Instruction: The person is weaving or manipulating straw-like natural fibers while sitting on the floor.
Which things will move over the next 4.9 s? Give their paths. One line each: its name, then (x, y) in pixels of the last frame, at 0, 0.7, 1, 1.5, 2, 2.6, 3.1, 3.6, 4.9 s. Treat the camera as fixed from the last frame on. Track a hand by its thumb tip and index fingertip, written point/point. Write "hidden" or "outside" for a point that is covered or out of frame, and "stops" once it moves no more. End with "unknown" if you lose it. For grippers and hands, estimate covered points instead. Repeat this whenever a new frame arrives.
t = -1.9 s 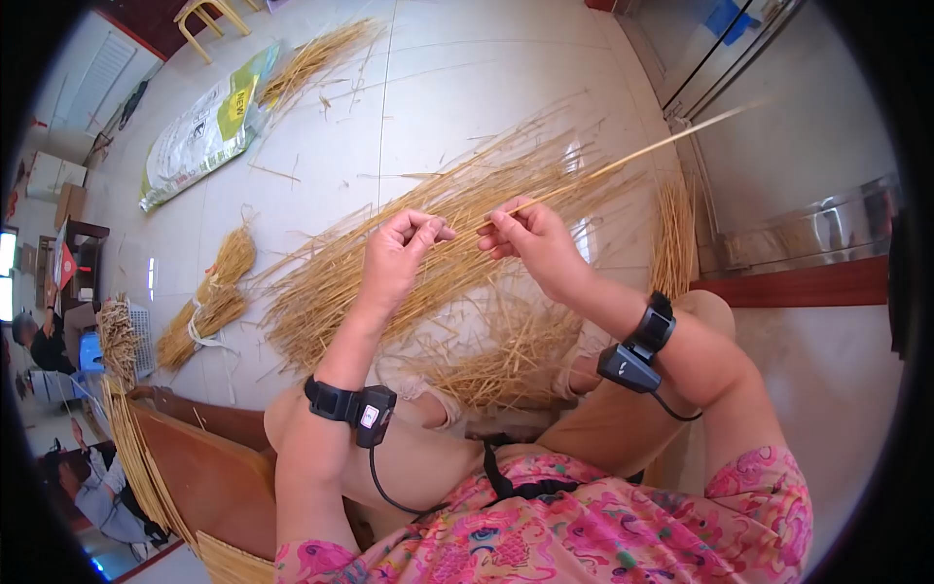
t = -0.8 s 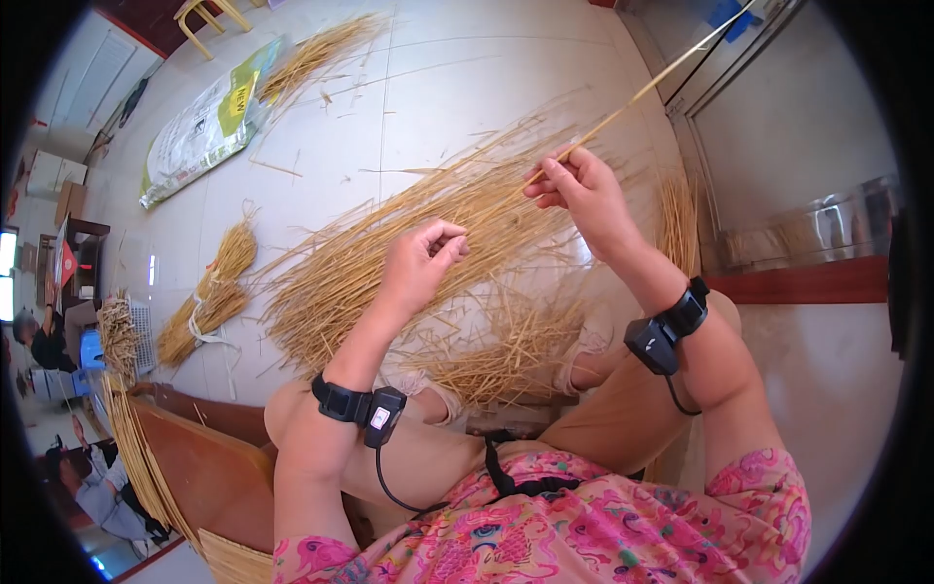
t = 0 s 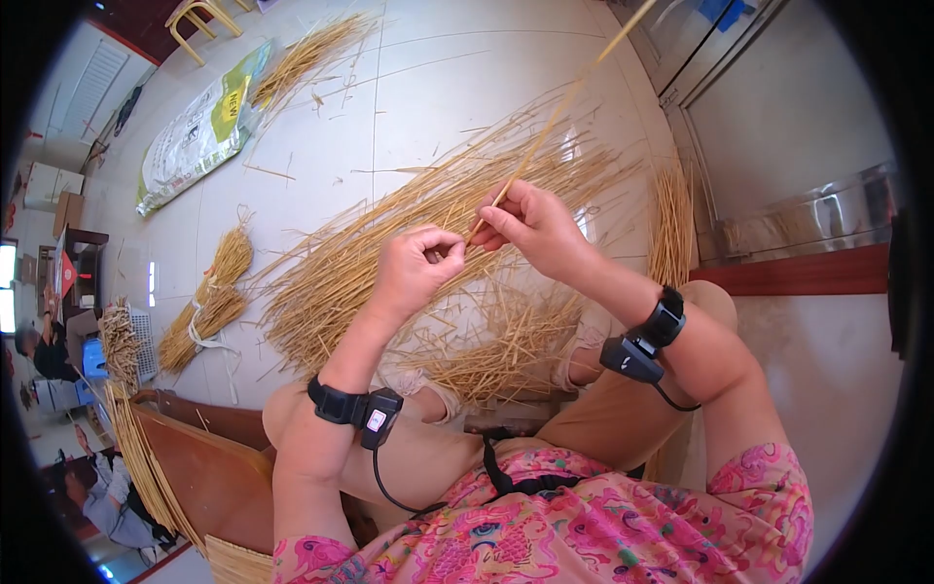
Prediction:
long straw stalk: (552, 126) (619, 124) (587, 120) (576, 126) (595, 124) (584, 125) (587, 124) (593, 122) (557, 126)
left hand: (455, 252)/(458, 247) (415, 218)/(420, 219) (425, 233)/(429, 229) (461, 247)/(462, 238) (452, 244)/(453, 239) (455, 245)/(456, 237) (455, 249)/(451, 248) (415, 225)/(420, 224) (456, 249)/(463, 250)
right hand: (487, 209)/(483, 213) (497, 195)/(491, 197) (508, 184)/(504, 183) (487, 211)/(484, 211) (482, 221)/(480, 221) (489, 214)/(484, 212) (482, 225)/(477, 223) (500, 197)/(494, 194) (491, 209)/(486, 202)

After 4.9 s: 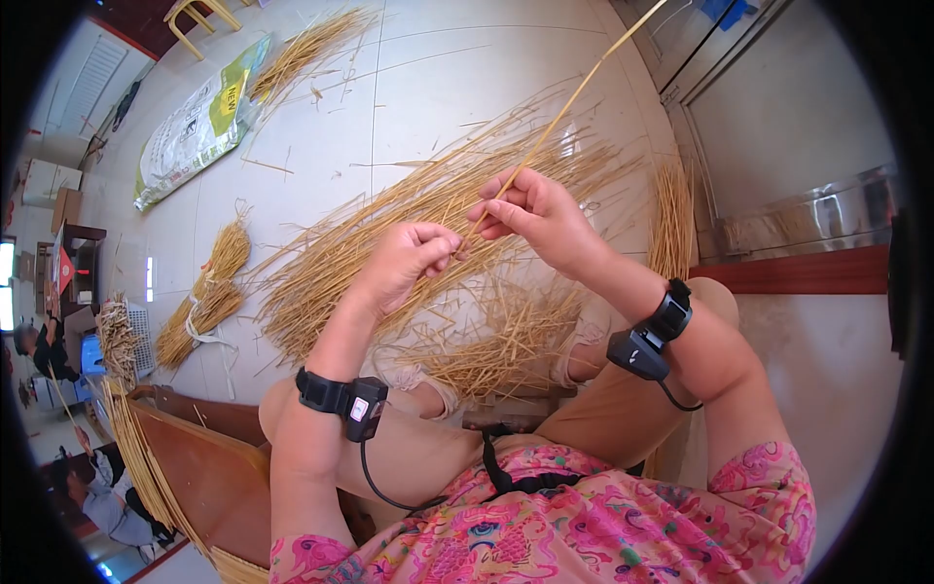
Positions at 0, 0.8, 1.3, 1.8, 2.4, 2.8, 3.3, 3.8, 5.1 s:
long straw stalk: (559, 118) (549, 121) (565, 121) (553, 125) (563, 123) (571, 117) (605, 117) (659, 108) (600, 178)
left hand: (456, 243)/(462, 244) (462, 252)/(466, 250) (442, 234)/(446, 232) (459, 250)/(462, 248) (458, 244)/(460, 243) (443, 239)/(442, 236) (465, 232)/(452, 210) (395, 228)/(395, 204) (462, 236)/(464, 229)
right hand: (491, 202)/(486, 195) (487, 214)/(485, 212) (496, 203)/(490, 199) (486, 217)/(482, 212) (487, 216)/(483, 210) (493, 207)/(487, 203) (491, 208)/(480, 208) (552, 137)/(538, 148) (523, 171)/(499, 213)

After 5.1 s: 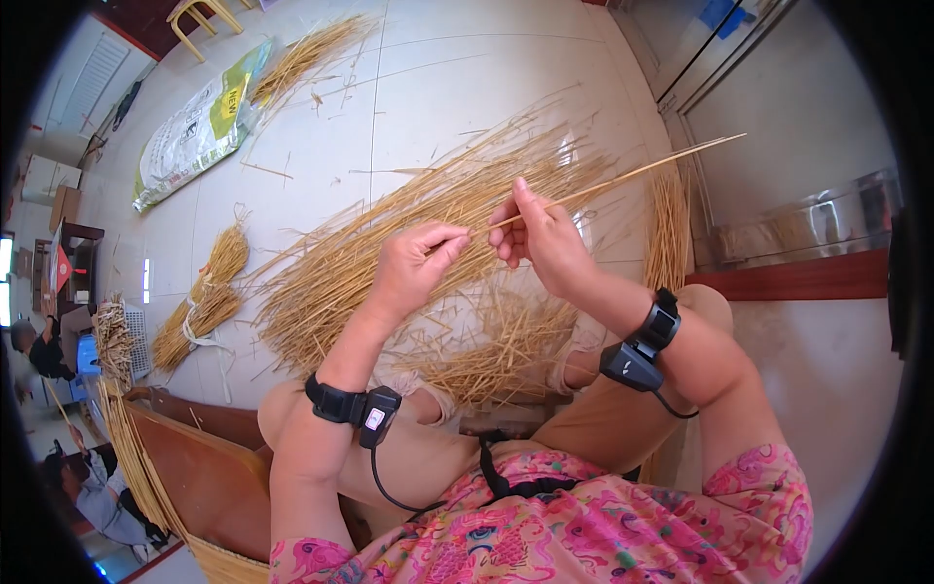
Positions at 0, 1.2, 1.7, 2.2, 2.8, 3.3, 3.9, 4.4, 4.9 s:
long straw stalk: (598, 187) (650, 140) (663, 97) (606, 121) (592, 127) (578, 124) (609, 107) (586, 111) (537, 136)
left hand: (462, 243)/(464, 236) (343, 199)/(355, 207) (389, 235)/(378, 212) (455, 245)/(455, 233) (458, 241)/(464, 237) (450, 238)/(459, 241) (373, 212)/(380, 215) (447, 298)/(445, 287) (452, 264)/(454, 259)
right hand: (523, 180)/(499, 221) (538, 167)/(532, 178) (605, 107)/(595, 122) (478, 213)/(477, 219) (486, 212)/(483, 222) (492, 207)/(488, 211) (532, 170)/(525, 176) (530, 168)/(524, 173) (489, 208)/(487, 211)

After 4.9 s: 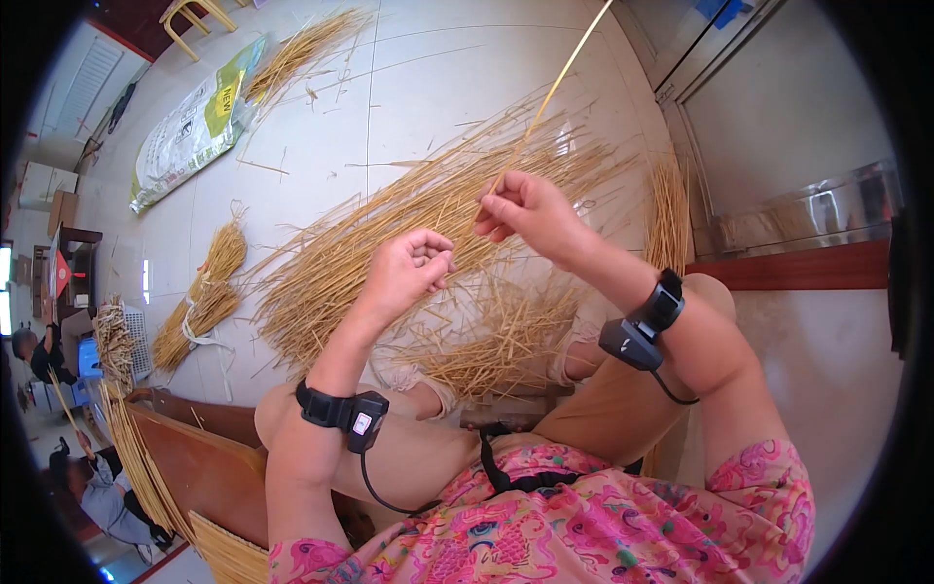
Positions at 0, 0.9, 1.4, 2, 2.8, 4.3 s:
long straw stalk: (533, 124) (520, 124) (517, 126) (518, 128) (536, 123) (728, 252)
left hand: (448, 255)/(451, 250) (456, 260)/(453, 261) (454, 259)/(454, 258) (454, 250)/(459, 251) (410, 228)/(412, 236) (423, 296)/(417, 290)
right hand: (485, 197)/(483, 201) (477, 209)/(475, 212) (476, 210)/(474, 212) (482, 205)/(476, 208) (483, 203)/(478, 204) (696, 404)/(697, 403)

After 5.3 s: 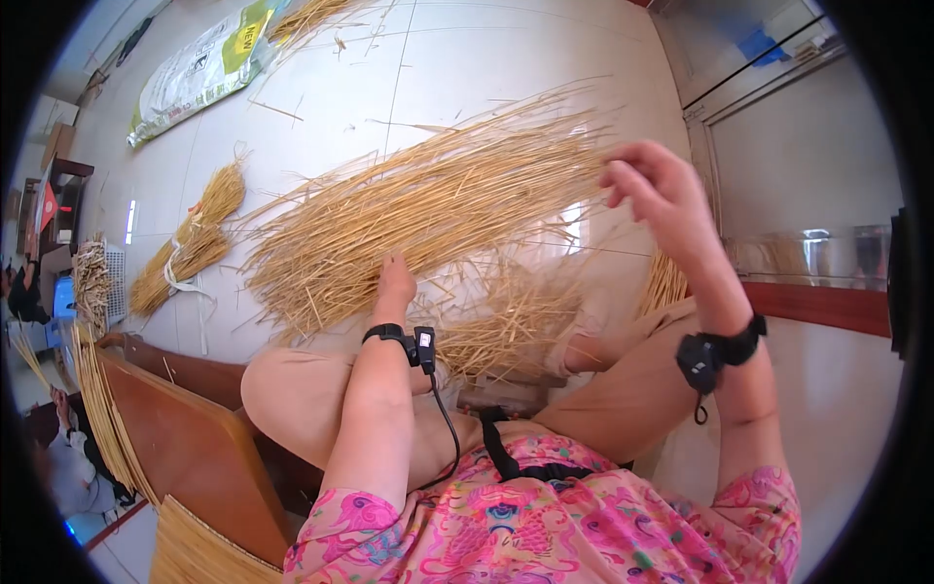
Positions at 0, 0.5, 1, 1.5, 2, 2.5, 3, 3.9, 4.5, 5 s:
long straw stalk: hidden hidden (502, 203) (522, 169) (565, 76) (672, 105) (633, 89) (567, 64) (623, 103) (675, 79)
short straw husk piece: hidden hidden hidden hidden hidden hidden hidden hidden (507, 213) (436, 189)
left hand: (407, 275)/(401, 255) (415, 276)/(413, 272) (411, 228)/(407, 223) (370, 189)/(363, 182) (363, 153)/(366, 139) (504, 216)/(500, 198) (516, 201)/(520, 203) (502, 185)/(520, 190) (516, 205)/(523, 201) (438, 167)/(443, 174)
right hand: (616, 166)/(609, 165) (554, 185)/(557, 184) (566, 181)/(565, 179) (540, 226)/(537, 220) (557, 237)/(557, 220) (571, 159)/(567, 160) (544, 170)/(544, 179) (542, 221)/(544, 224) (556, 164)/(548, 175) (595, 131)/(585, 144)

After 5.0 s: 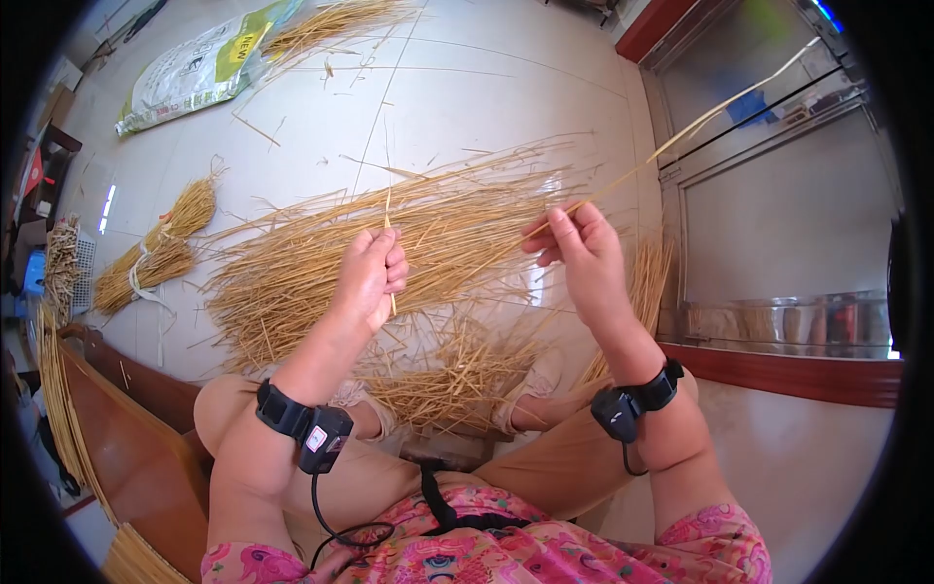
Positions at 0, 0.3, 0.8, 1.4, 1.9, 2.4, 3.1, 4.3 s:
long straw stalk: (651, 159) (681, 159) (587, 170) (593, 190) (571, 236) (554, 234) (579, 219) (523, 235)
left hand: (395, 229)/(399, 236) (471, 329)/(475, 323) (459, 287)/(468, 280) (454, 269)/(457, 262) (466, 275)/(468, 258) (403, 212)/(405, 224) (487, 338)/(490, 303) (447, 254)/(458, 243)
right hand: (557, 209)/(545, 221) (586, 191)/(573, 200) (500, 246)/(493, 245) (505, 245)/(492, 243) (499, 250)/(479, 255) (524, 233)/(504, 244) (556, 212)/(537, 217) (548, 226)/(522, 220)

